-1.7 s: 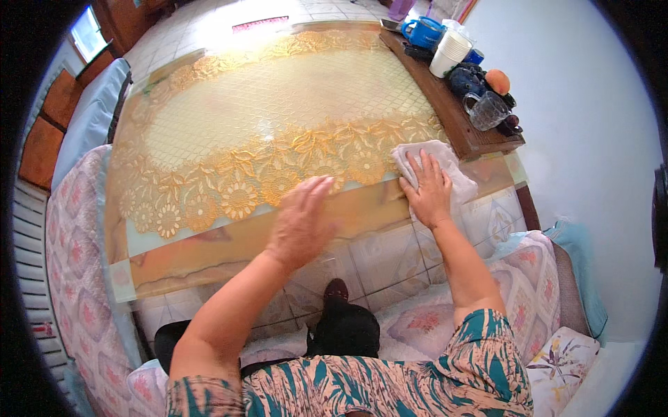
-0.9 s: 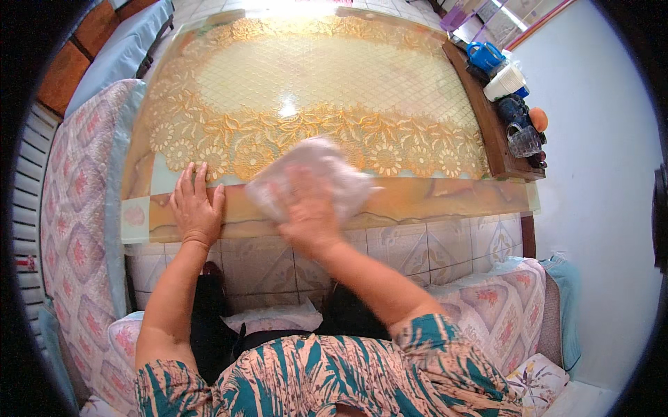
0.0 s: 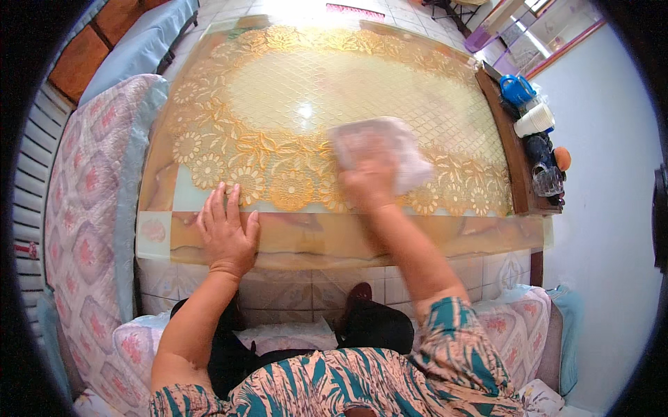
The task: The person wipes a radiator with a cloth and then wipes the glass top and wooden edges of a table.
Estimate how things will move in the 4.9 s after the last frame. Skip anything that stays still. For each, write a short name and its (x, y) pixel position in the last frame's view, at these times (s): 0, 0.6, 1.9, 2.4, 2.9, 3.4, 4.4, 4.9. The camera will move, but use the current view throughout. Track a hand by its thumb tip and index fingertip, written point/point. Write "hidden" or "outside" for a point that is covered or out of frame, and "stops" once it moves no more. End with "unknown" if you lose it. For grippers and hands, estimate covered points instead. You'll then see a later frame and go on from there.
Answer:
pale pink cleaning cloth: (381, 155) (473, 224) (286, 213) (286, 213) (286, 213) (350, 207) (242, 204) (237, 226)
left hand: (252, 215)/(235, 186) (247, 214)/(235, 187) (485, 381)/(520, 343) outside/(524, 407) (333, 259)/(323, 195) (375, 245)/(385, 211) (283, 233)/(277, 195) (273, 259)/(262, 219)
right hand: (348, 168)/(351, 138) (444, 218)/(467, 205) (409, 212)/(432, 193) (404, 211)/(427, 192) (401, 213)/(426, 193) (404, 217)/(425, 193) (407, 210)/(427, 191) unknown

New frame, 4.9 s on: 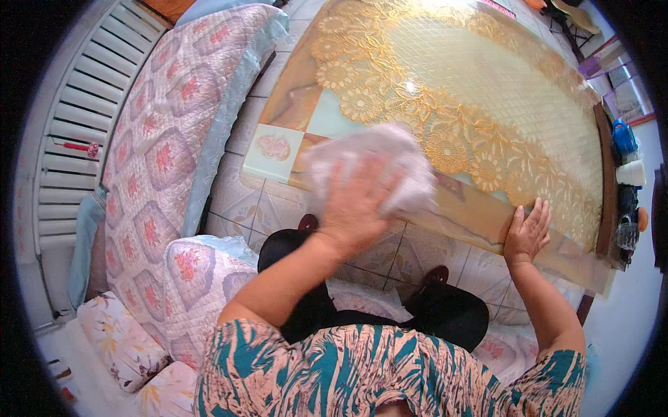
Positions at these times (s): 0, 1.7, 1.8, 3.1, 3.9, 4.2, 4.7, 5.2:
pale pink cleaning cloth: (371, 169) (282, 98) (284, 99) (458, 185) (279, 121) (285, 120) (290, 112) (291, 120)
left hand: (395, 213)/(402, 170) (322, 100)/(304, 74) (318, 110)/(303, 81) (462, 231)/(486, 202) (313, 132)/(298, 101) (321, 130)/(302, 100) (309, 134)/(297, 105) (293, 139)/(292, 129)

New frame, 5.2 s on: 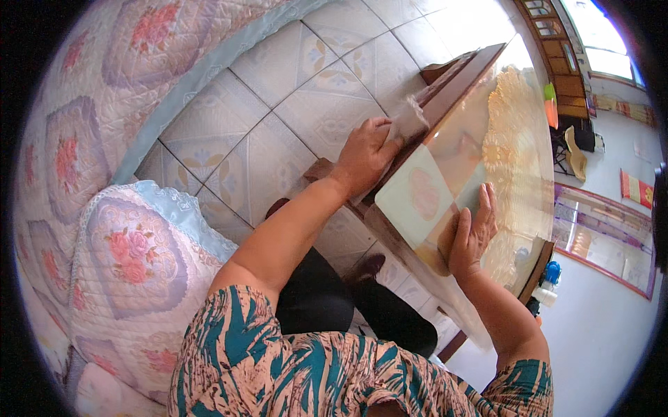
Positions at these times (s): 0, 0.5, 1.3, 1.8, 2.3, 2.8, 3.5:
pale pink cleaning cloth: (405, 127) (371, 156) (451, 87) (382, 140) (459, 84) (394, 123) (349, 162)
left hand: (389, 149)/(394, 134) (363, 173)/(364, 161) (437, 98)/(442, 94) (365, 154)/(373, 149) (464, 102)/(458, 88) (393, 133)/(397, 132) (348, 178)/(345, 165)
right hand: (465, 211)/(484, 186) (473, 220)/(488, 193) (470, 231)/(491, 201) (472, 230)/(491, 201) unknown

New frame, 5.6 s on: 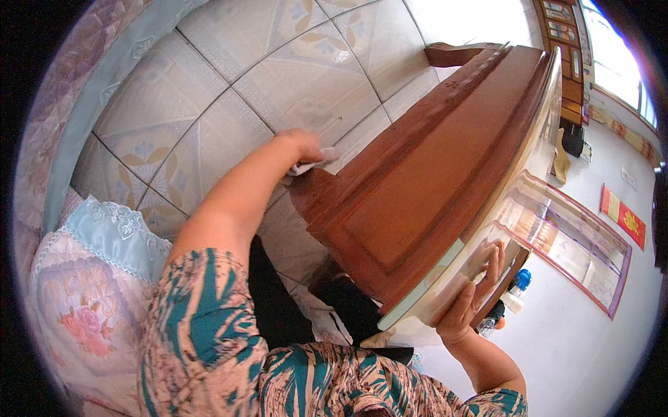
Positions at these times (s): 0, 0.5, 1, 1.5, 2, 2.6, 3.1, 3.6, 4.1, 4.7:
pale pink cleaning cloth: (315, 161) (418, 120) (460, 148) (521, 89) (474, 161) (333, 138) (439, 100) (281, 215) (289, 391) (397, 353)
left hand: (335, 161)/(309, 160) (415, 130)/(410, 121) (435, 199)/(444, 182) (508, 104)/(513, 103) (436, 184)/(458, 182) (342, 137)/(357, 127) (439, 116)/(430, 99) (304, 194)/(292, 183) outside/(285, 367) (402, 347)/(403, 333)

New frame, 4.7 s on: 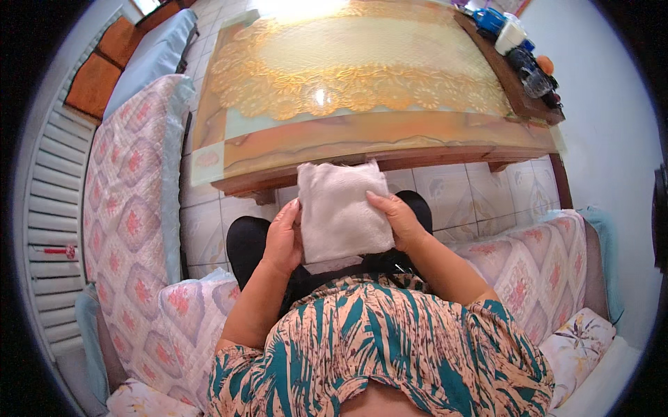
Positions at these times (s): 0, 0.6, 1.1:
pale pink cleaning cloth: (342, 213) (442, 127) (483, 116)
left hand: (294, 201)/(308, 193) (380, 131)/(363, 105) (369, 134)/(356, 107)
right hand: (369, 192)/(359, 192) (427, 152)/(432, 138) (472, 132)/(480, 119)

